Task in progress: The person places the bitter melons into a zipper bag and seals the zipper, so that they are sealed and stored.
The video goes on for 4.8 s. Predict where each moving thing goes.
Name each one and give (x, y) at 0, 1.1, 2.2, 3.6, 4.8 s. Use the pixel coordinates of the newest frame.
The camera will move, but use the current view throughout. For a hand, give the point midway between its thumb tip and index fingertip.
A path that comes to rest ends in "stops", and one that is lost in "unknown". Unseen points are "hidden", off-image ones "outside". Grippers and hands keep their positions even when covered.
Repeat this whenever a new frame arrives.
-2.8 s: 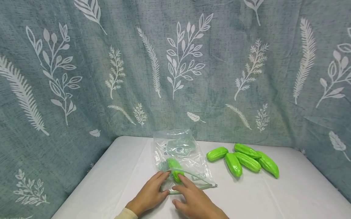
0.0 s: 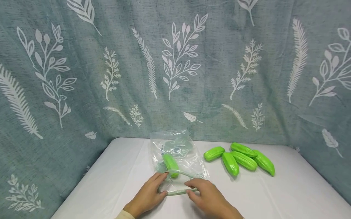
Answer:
right hand: (189, 185) (214, 170) (238, 164) (236, 163) (239, 166)

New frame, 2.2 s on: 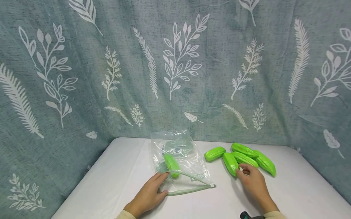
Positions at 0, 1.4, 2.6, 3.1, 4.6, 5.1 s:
green bitter melon: (231, 164) (231, 165) (233, 165) (233, 166) (226, 168) (220, 171)
right hand: (239, 164) (236, 163) (239, 166) (239, 166) (233, 165) (227, 169)

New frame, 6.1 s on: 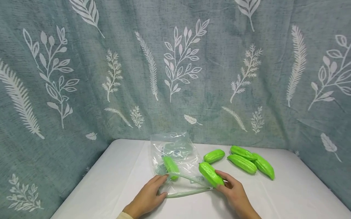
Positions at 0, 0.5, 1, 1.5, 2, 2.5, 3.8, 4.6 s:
green bitter melon: (211, 175) (203, 181) (195, 189) (193, 195) (196, 190) (193, 189) (188, 184) (188, 185)
right hand: (218, 174) (210, 181) (205, 189) (202, 192) (202, 188) (199, 188) (195, 189) (197, 196)

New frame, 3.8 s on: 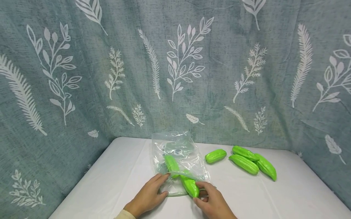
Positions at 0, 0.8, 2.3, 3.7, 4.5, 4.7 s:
green bitter melon: (189, 184) (189, 184) (187, 179) (185, 174) (184, 171) (184, 171)
right hand: (197, 188) (198, 195) (192, 191) (189, 193) (187, 199) (187, 199)

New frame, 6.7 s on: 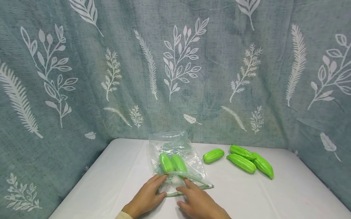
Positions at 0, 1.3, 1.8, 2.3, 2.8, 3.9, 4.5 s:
right hand: (181, 193) (209, 173) (216, 169) (220, 163) (220, 157) (220, 148) (218, 149)

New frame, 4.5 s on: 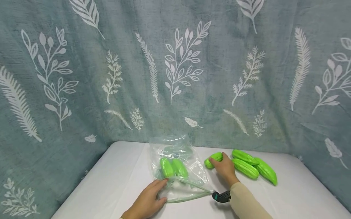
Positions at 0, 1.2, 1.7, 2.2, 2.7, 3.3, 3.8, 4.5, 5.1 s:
green bitter melon: (214, 160) (214, 160) (216, 163) (216, 164) (216, 167) (216, 172) (216, 176) (216, 178) (215, 181)
right hand: (220, 154) (218, 155) (219, 155) (220, 157) (220, 161) (220, 166) (221, 170) (221, 173) (222, 175)

